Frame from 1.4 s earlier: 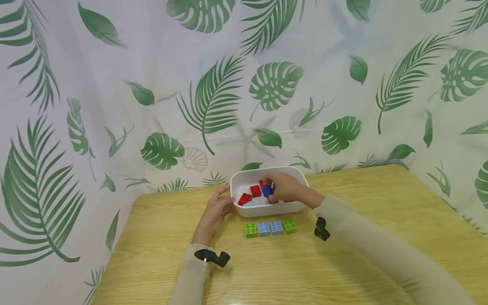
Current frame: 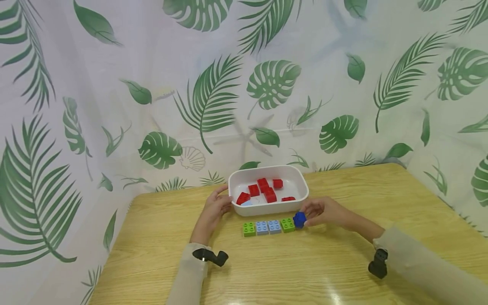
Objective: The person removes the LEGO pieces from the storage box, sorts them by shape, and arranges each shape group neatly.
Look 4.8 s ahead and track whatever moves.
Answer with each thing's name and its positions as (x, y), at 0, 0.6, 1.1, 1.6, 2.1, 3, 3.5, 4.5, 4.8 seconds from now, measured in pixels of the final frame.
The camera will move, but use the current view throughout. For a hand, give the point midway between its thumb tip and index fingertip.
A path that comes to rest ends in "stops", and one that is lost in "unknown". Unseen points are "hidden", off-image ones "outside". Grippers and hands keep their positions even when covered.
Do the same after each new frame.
right hand: (306, 213) (308, 216) (308, 217) (307, 217) (307, 217) (306, 218) (307, 218) (304, 212) (293, 201)

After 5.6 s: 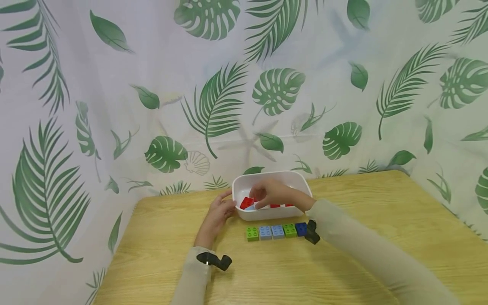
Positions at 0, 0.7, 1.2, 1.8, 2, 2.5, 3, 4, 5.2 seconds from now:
light blue square brick: (251, 208) (249, 208) (248, 205) (250, 204) (251, 204) (258, 204) (266, 201) (273, 200) (298, 199)
right hand: (260, 199) (254, 203) (253, 201) (254, 200) (255, 200) (261, 199) (272, 199) (281, 198) (305, 197)

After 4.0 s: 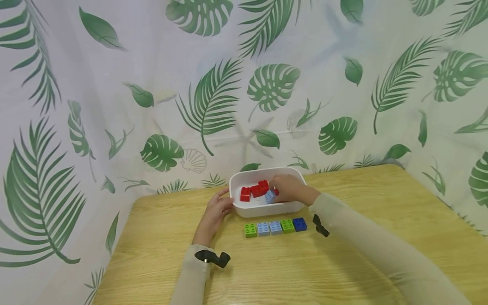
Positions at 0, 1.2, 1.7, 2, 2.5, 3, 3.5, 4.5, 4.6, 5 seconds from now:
light blue square brick: (270, 197) (295, 195) (316, 203) (316, 210) (315, 219) (312, 219) stops
right hand: (278, 194) (301, 193) (321, 200) (320, 206) (319, 213) (317, 216) (316, 216) (316, 196) (313, 190) (293, 185)

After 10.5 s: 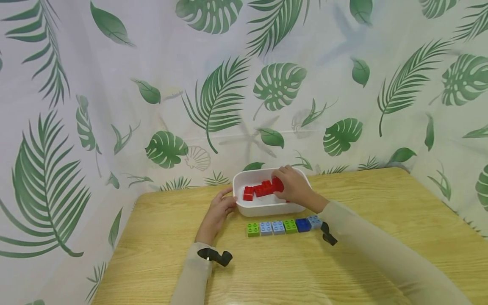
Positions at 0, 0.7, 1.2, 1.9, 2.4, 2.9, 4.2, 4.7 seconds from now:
red curved brick: (278, 185) (264, 206) (257, 235) (256, 242) stops
right hand: (278, 183) (266, 205) (259, 229) (257, 236) (256, 235) (257, 236) (256, 232) (257, 232)

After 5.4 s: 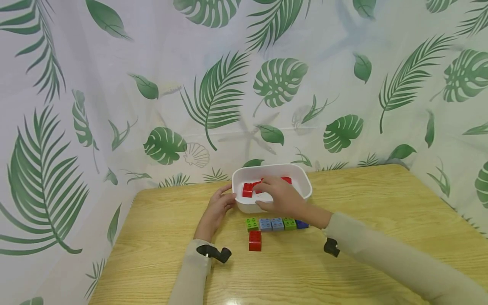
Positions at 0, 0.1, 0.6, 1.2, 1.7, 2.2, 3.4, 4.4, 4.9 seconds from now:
red curved brick: (257, 186) (257, 186) (257, 186) (258, 187) (261, 189) (262, 187) (271, 240) stops
right hand: (262, 194) (264, 187) (263, 182) (261, 186) (265, 188) (266, 185) (275, 233) (274, 235) (272, 199)

